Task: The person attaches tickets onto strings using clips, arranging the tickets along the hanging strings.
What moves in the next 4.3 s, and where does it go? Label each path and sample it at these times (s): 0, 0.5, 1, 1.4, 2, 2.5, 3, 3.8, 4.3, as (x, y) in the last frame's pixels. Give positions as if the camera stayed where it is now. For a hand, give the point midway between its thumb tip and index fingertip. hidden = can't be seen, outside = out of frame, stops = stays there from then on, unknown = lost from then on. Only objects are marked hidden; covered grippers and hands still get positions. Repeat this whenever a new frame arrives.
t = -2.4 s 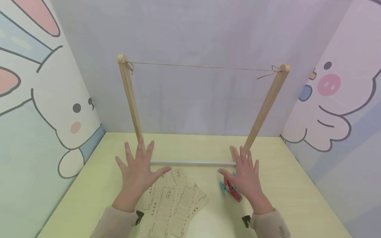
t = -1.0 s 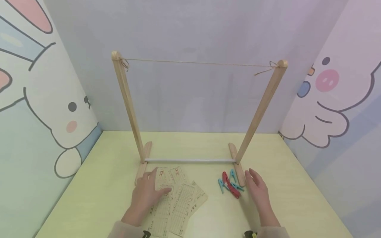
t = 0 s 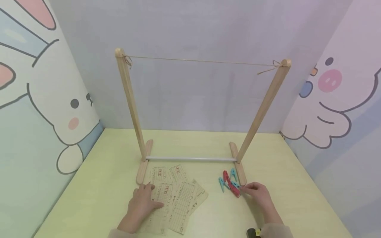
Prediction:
beige paper ticket: (159, 209) (155, 207) (154, 206) (154, 205) (156, 196) (163, 186) (178, 168) (204, 147) (209, 136)
blue plastic clip: (238, 186) (237, 186) (237, 187) (238, 186) (243, 186) (250, 176) (252, 160) (273, 125) (275, 113)
left hand: (157, 200) (155, 197) (154, 197) (153, 196) (155, 184) (162, 175) (177, 162) (198, 143) (204, 131)
right hand: (244, 190) (243, 192) (241, 194) (243, 191) (251, 184) (258, 172) (261, 158) (284, 123) (288, 108)

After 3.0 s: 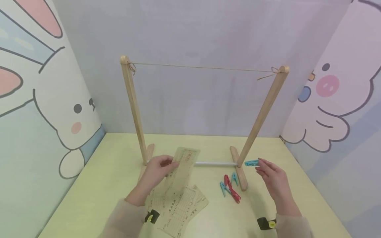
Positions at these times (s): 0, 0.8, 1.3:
beige paper ticket: (180, 171) (205, 150) (210, 140)
blue plastic clip: (252, 163) (272, 128) (275, 116)
left hand: (178, 165) (200, 147) (205, 134)
right hand: (262, 162) (284, 127) (287, 112)

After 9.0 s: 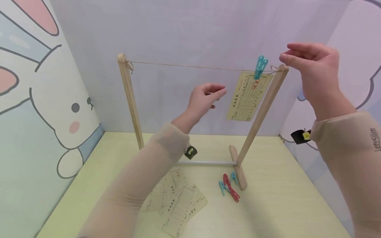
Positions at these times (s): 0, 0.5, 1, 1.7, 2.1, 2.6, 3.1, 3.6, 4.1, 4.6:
left hand: (227, 88) (208, 95) (204, 105) (201, 120) (196, 129) (193, 138) (192, 147) (190, 154) (189, 161) (187, 171)
right hand: (288, 48) (279, 71) (272, 93) (276, 116) (270, 131) (267, 143) (259, 156) (253, 162) (252, 166) (247, 174)

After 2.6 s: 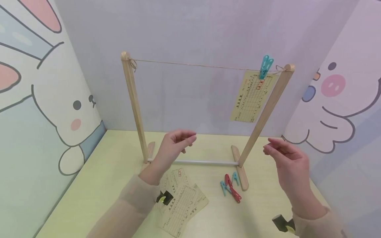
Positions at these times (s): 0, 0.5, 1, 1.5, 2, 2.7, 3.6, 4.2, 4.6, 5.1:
left hand: (196, 137) (194, 147) (192, 154) (191, 161) (189, 170) (184, 187) (179, 198) (177, 201) (175, 202) (174, 205)
right hand: (271, 145) (262, 157) (256, 163) (255, 167) (250, 175) (238, 187) (234, 190) (245, 191) (243, 197) (243, 200)

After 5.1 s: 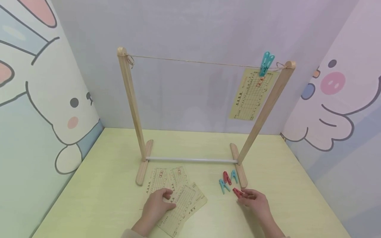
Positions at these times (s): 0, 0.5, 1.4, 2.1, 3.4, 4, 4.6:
beige paper ticket: (178, 210) (177, 211) (178, 209) (182, 194) (189, 163) (196, 152) (205, 139)
red plastic clip: (238, 193) (238, 193) (237, 196) (238, 190) (242, 167) (243, 155) (246, 140)
left hand: (172, 203) (173, 205) (173, 202) (177, 188) (181, 159) (187, 151) (197, 137)
right hand: (242, 198) (242, 197) (241, 202) (241, 194) (246, 168) (248, 154) (250, 141)

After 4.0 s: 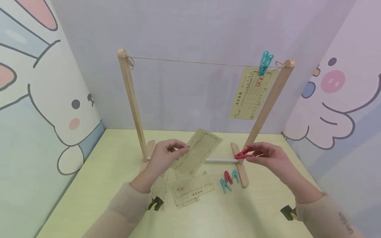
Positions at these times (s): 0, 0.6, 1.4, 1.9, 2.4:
beige paper ticket: (196, 152) (206, 138) (210, 130) (213, 124) (221, 114)
red plastic clip: (243, 154) (246, 140) (252, 129) (256, 119) (269, 87)
left hand: (188, 150) (198, 137) (200, 128) (204, 123) (211, 113)
right hand: (249, 154) (250, 140) (258, 129) (263, 119) (278, 87)

